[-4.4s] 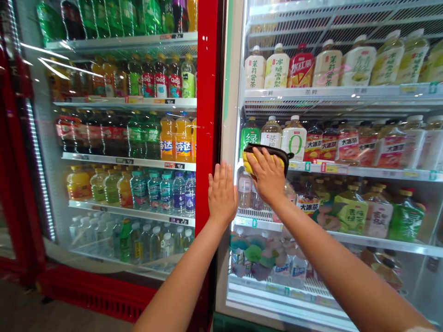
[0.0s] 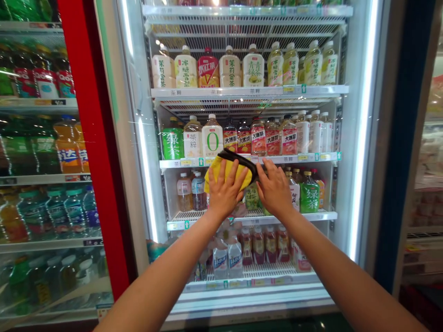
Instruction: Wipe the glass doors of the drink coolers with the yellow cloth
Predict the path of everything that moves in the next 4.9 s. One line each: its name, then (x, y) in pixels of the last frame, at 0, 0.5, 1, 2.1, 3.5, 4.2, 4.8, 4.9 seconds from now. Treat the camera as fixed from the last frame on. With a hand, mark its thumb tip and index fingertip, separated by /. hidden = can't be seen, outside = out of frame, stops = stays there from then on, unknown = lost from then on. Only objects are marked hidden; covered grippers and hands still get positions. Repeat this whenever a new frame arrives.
yellow cloth with black trim: (230, 172) (244, 171) (257, 162) (284, 178) (329, 147) (339, 179) (360, 149) (355, 139)
left hand: (241, 190)/(246, 168) (255, 188)/(260, 165) (267, 179)/(272, 157) (288, 196)/(304, 179) (339, 167)/(352, 146) (344, 192)/(368, 184) (371, 164)/(387, 151) (367, 157)/(379, 140)
right hand: (259, 182)/(255, 164) (273, 177)/(270, 161) (284, 176)/(281, 160) (331, 179)/(320, 166) (368, 183)/(358, 167) (380, 184)/(372, 166) (395, 179)/(393, 156) (396, 179)/(395, 156)

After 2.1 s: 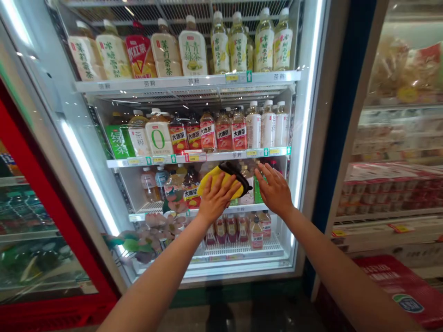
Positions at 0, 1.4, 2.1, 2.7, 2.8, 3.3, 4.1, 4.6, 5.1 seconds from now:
yellow cloth with black trim: (223, 182) (264, 151) (276, 181) (296, 152) (290, 143) (291, 143) (295, 119) (294, 116) (265, 113)
left hand: (227, 197)/(239, 182) (273, 170)/(284, 152) (280, 192)/(298, 187) (303, 167)/(318, 155) (300, 161)/(311, 144) (301, 161)/(313, 141) (304, 138)/(318, 118) (304, 133)/(316, 110) (276, 131)/(283, 104)
right hand: (262, 184)/(254, 170) (299, 186)/(291, 170) (310, 186)/(305, 169) (321, 182)/(321, 161) (322, 182)/(322, 161) (326, 175)/(327, 154) (322, 162)/(321, 140) (324, 161)/(325, 138) (308, 157)/(302, 138)

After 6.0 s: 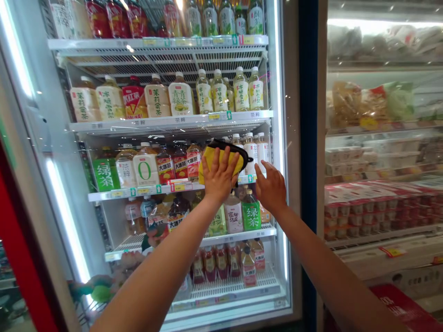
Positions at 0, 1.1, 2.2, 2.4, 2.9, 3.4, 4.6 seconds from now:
yellow cloth with black trim: (223, 160) (183, 172) (166, 187) (162, 172) (147, 172) (140, 174) (78, 190)
left hand: (235, 176)/(238, 155) (200, 181)/(194, 161) (180, 196)/(178, 176) (176, 182)/(174, 162) (163, 181)/(159, 160) (157, 186)/(153, 165) (106, 194)/(90, 174)
right hand: (259, 180)/(254, 166) (236, 187)/(228, 171) (207, 192)/(198, 176) (201, 190)/(191, 172) (190, 190)/(181, 172) (176, 187)/(170, 169) (146, 193)/(135, 176)

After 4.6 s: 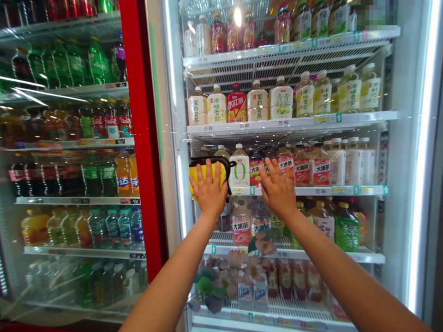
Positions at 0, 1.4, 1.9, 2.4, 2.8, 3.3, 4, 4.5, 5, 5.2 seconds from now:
yellow cloth with black trim: (209, 175) (181, 189) (176, 178) (185, 164) (194, 166) (214, 154) (235, 164) (245, 135) (251, 135) (274, 129)
left hand: (226, 181)/(219, 162) (191, 197)/(190, 177) (188, 184)/(188, 166) (196, 175)/(200, 157) (206, 177)/(209, 159) (228, 169)/(232, 149) (245, 184)/(253, 165) (262, 147)/(263, 125) (266, 145)/(268, 124) (291, 141)/(294, 117)
right hand: (262, 184)/(257, 167) (245, 191)/(236, 174) (240, 190)/(232, 173) (237, 177)/(229, 162) (243, 180)/(232, 165) (260, 171)/(250, 156) (287, 172)/(277, 158) (301, 166)/(291, 151) (322, 169)/(311, 153) (325, 168)/(316, 149)

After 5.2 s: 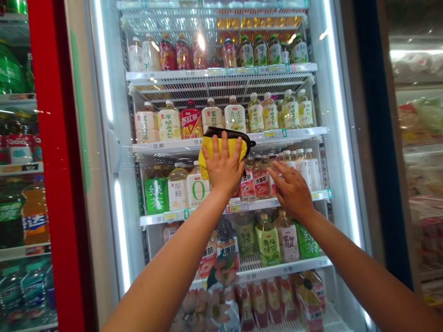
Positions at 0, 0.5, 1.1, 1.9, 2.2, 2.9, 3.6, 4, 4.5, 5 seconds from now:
yellow cloth with black trim: (224, 149) (215, 165) (232, 166) (250, 158) (282, 154) (305, 155) (321, 149) (327, 131) (339, 125) (347, 119)
left hand: (243, 160)/(242, 137) (234, 172)/(231, 150) (247, 179)/(252, 158) (266, 170)/(271, 150) (296, 173)/(305, 154) (318, 172)/(331, 154) (335, 167)/(351, 150) (341, 144)/(352, 126) (355, 137)/(363, 120) (363, 129)/(364, 108)
right hand: (277, 185)/(266, 167) (292, 184)/(283, 165) (298, 186)/(288, 168) (321, 186)/(312, 169) (328, 183)/(319, 167) (346, 167)/(336, 154) (369, 171)/(357, 156) (387, 168)/(376, 152) (393, 158)/(382, 142) (382, 129)/(373, 115)

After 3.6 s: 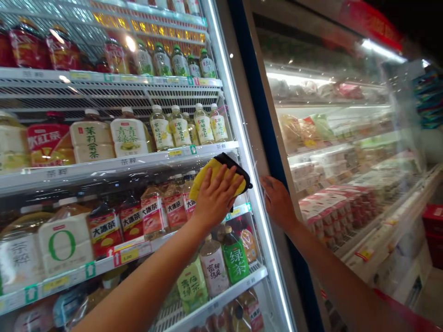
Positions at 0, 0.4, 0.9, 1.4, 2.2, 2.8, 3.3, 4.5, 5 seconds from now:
yellow cloth with black trim: (220, 178) (225, 157) (236, 150) (243, 144) (253, 154) (246, 156) (234, 159) (191, 166) (167, 191)
left hand: (236, 195)/(245, 177) (240, 170)/(245, 151) (252, 161)/(255, 145) (258, 153)/(255, 134) (211, 179)/(213, 156) (198, 183)/(198, 159) (181, 193)/(177, 167) (127, 211)/(120, 181) (106, 210)/(101, 182)
right hand: (268, 193)/(257, 179) (279, 190)/(269, 175) (279, 181)/(268, 167) (268, 154)/(260, 140) (242, 164)/(240, 149) (233, 162)/(230, 149) (225, 169)/(221, 158) (178, 182)/(175, 169) (158, 211)/(147, 195)

